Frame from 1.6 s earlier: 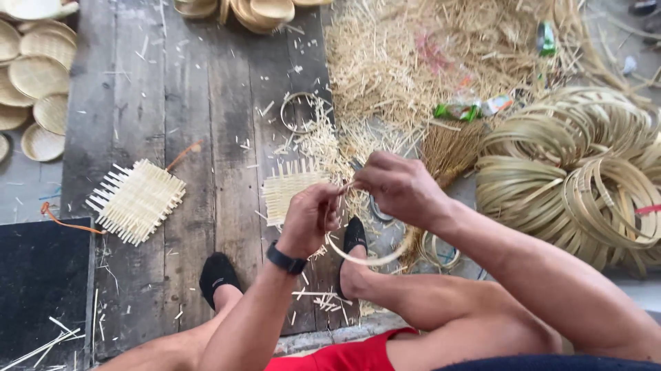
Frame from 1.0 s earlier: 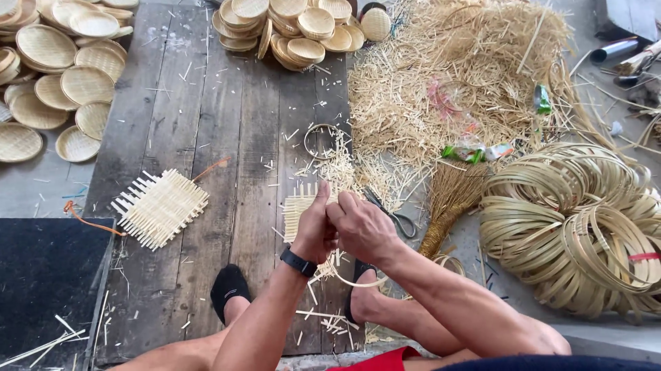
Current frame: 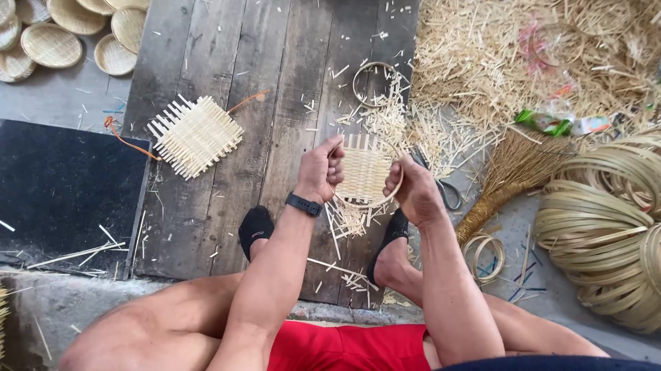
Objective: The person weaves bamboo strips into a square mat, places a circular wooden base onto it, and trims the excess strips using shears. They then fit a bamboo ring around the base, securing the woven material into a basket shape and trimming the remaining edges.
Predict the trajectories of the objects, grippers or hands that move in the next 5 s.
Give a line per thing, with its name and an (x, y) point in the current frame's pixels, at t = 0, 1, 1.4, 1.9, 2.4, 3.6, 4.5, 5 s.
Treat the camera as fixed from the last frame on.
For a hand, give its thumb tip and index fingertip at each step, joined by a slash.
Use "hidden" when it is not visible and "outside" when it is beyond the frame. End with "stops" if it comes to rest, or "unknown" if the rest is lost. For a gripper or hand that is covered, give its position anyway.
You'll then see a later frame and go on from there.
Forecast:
bamboo ring: (367, 177) (353, 167) (355, 166) (357, 174) (359, 173) (356, 173) (356, 166) (346, 170)
woven bamboo mat: (362, 170) (362, 170) (362, 170) (359, 161) (360, 156) (356, 160) (358, 150) (350, 161)
left hand: (339, 137)/(335, 153) (327, 165)/(326, 164) (327, 159)/(325, 159) (346, 154)/(348, 145) (354, 155)/(356, 149) (351, 151)/(352, 153) (339, 144)/(331, 143) (343, 156)/(338, 143)
right hand: (400, 162)/(398, 176) (379, 167)/(381, 163) (381, 161)/(383, 158) (380, 174)/(383, 170) (369, 161)/(367, 149) (351, 200)/(348, 207) (353, 134)/(360, 139) (434, 124)/(435, 126)

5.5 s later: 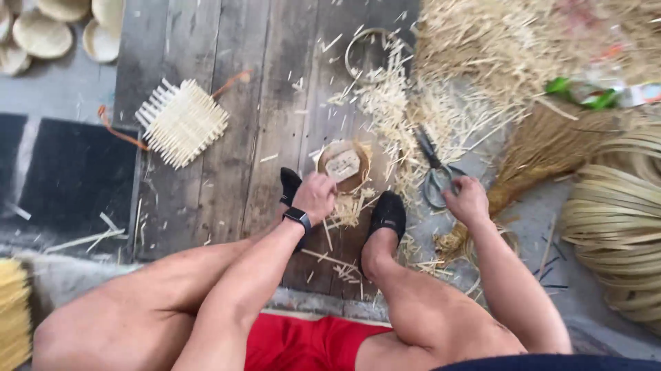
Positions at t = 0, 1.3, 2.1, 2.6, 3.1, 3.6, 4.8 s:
bamboo ring: (343, 167) (352, 153) (364, 159) (368, 158) (372, 157) (371, 162) (360, 153)
woven bamboo mat: (343, 167) (352, 153) (364, 159) (368, 158) (372, 157) (371, 162) (360, 153)
round wooden mold with block handle: (343, 165) (355, 150) (364, 159) (368, 158) (373, 156) (373, 162) (361, 154)
large metal shears: (438, 168) (387, 174) (408, 172) (416, 177) (417, 164) (411, 162) (404, 156)
left hand: (334, 193)/(335, 187) (352, 174)/(366, 150) (382, 170)/(351, 141) (377, 172)/(357, 141) (367, 173)/(374, 140) (354, 167)/(385, 150) (370, 177)/(372, 137)
right hand: (445, 192)/(455, 182) (380, 184)/(386, 197) (405, 192)/(430, 186) (426, 188)/(437, 188) (418, 178)/(439, 174) (417, 177)/(435, 169) (416, 174)/(426, 169)

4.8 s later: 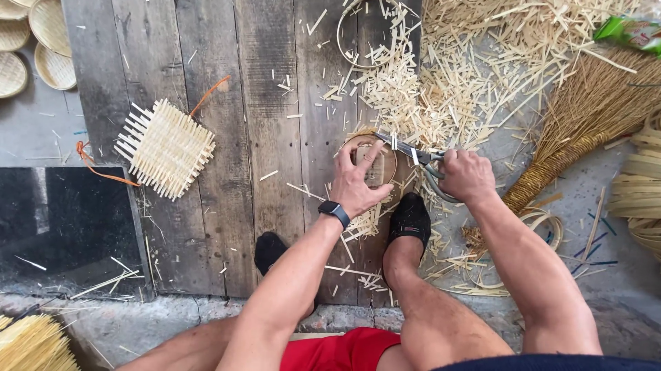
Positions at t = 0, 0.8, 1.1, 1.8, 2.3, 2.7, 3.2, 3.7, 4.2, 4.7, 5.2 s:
bamboo ring: (369, 162) (369, 165) (371, 172) (373, 170) (379, 181) (371, 165) (368, 157) (371, 167) (329, 4) hidden hidden
woven bamboo mat: (369, 162) (369, 165) (371, 172) (373, 170) (379, 181) (371, 165) (368, 157) (371, 167) (329, 4) hidden hidden
round wooden mold with block handle: (370, 163) (372, 167) (374, 176) (372, 172) (377, 188) (371, 161) (369, 157) (384, 178) (429, 172) (363, 170) (367, 174)
large metal shears: (422, 159) (431, 156) (415, 160) (456, 143) (466, 144) stops
woven bamboo mat: (169, 148) (169, 148) (169, 148) (169, 148) (169, 148) (169, 148) (169, 148) (169, 148) (169, 148) (169, 148) (170, 130)
left hand: (384, 187)/(381, 142) (364, 188)/(383, 153) (361, 190)/(389, 169) (360, 172)/(369, 146) (370, 158)/(369, 153) (345, 158)/(353, 157) (348, 164)/(352, 157) (356, 155)/(361, 149) (269, 43)/(290, 34) (341, 167)/(348, 166) (210, 166)/(167, 138)
right hand: (439, 169)/(451, 161) (445, 166)/(459, 163) (430, 171)/(449, 156) (448, 166)/(472, 164) (398, 172)/(399, 167) (396, 172)/(392, 175) (392, 163)/(393, 168) (376, 184)/(386, 182) (436, 176)/(424, 173) (392, 167)/(385, 158) (386, 177)/(383, 167)

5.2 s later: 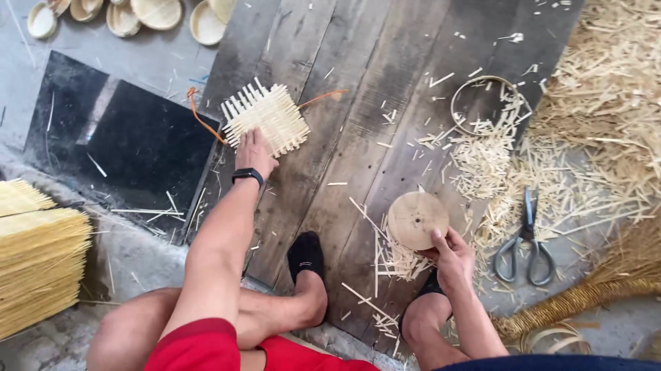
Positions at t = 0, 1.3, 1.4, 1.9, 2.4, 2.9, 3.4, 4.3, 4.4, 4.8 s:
round wooden mold with block handle: (417, 221) (407, 209) (407, 207) (411, 207) (411, 208) (409, 207) (415, 209) hidden hidden hidden
woven bamboo mat: (271, 121) (277, 141) (277, 139) (280, 138) (279, 140) (281, 148) (306, 71) (414, 224) (413, 225) (416, 218)
left hand: (277, 161)/(255, 125) (289, 180)/(273, 161) (291, 177)/(274, 150) (286, 179)/(276, 149) (284, 178)/(279, 156) (269, 166)/(265, 168) (293, 142)/(293, 139) (384, 216)/(377, 204) (385, 214)/(381, 207) (379, 206)/(369, 200)
right hand: (435, 230)/(432, 221) (433, 229)/(424, 235) (432, 229)/(424, 234) (434, 226)/(424, 234) (436, 229)/(426, 237) (433, 226)/(425, 231) (464, 225)/(451, 222) (434, 237)/(443, 232) (434, 234)/(443, 232) (434, 233)/(446, 237)

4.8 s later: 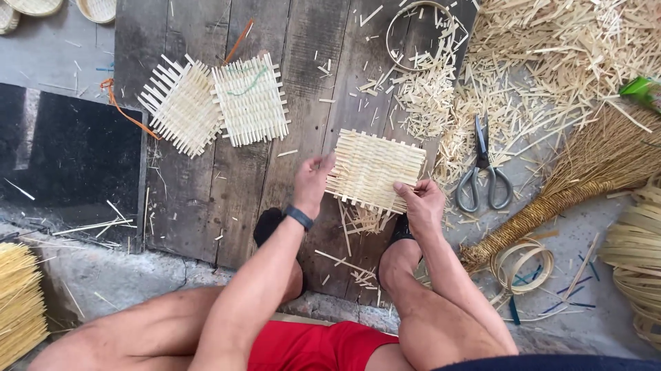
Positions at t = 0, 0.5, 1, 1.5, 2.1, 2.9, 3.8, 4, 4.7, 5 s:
bamboo ring: hidden hidden (532, 265) (453, 267) (382, 311) (373, 221) (378, 168) stops
left hand: (339, 165)/(328, 161) (359, 195)/(357, 193) (354, 197)/(355, 209) (441, 194)/(455, 205) (373, 179)/(370, 240) (355, 159)/(351, 187) (351, 157)/(348, 151) stops
right hand: (398, 183)/(411, 185) (398, 178)/(409, 180) (509, 274)/(523, 275) (511, 318)/(503, 294) (388, 253)/(368, 245) (442, 193)/(426, 216) (407, 175)/(414, 170) stops

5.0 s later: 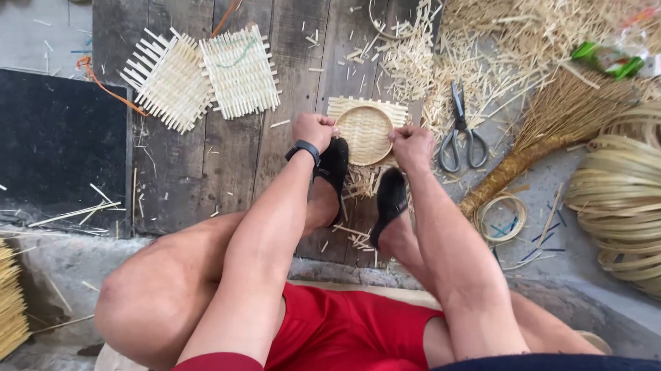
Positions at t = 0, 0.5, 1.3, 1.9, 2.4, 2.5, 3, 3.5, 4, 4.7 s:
round wooden mold with block handle: hidden hidden hidden hidden hidden hidden hidden (360, 145) (374, 124) (376, 135)
large metal shears: (462, 128) (462, 128) (462, 128) (462, 128) (462, 128) (462, 128) (462, 128) (450, 139) (439, 148) (408, 151)
woven bamboo mat: (366, 131) (371, 135) (369, 142) (363, 143) (356, 135) (356, 136) (345, 157) (365, 146) (381, 120) (379, 130)
bamboo ring: (365, 135) (362, 141) (360, 149) (362, 146) (355, 137) (355, 137) (344, 156) (360, 148) (373, 124) (374, 135)
left hand: (336, 130)/(333, 126) (358, 110)/(366, 113) (365, 114)/(360, 118) (365, 112)/(358, 121) (332, 120)/(328, 122) (333, 119)/(327, 123) (343, 132)/(342, 130) (361, 174)/(362, 162) (382, 144)/(385, 116) (387, 154)/(370, 114)
right hand: (390, 137)/(395, 136) (359, 164)/(356, 175) (350, 167)/(346, 172) (385, 132)/(387, 137) (343, 103)/(356, 110) (343, 99)/(355, 106) (508, 119)/(513, 116) (449, 172)/(468, 163) (434, 171)/(442, 163) (426, 160)/(437, 153)

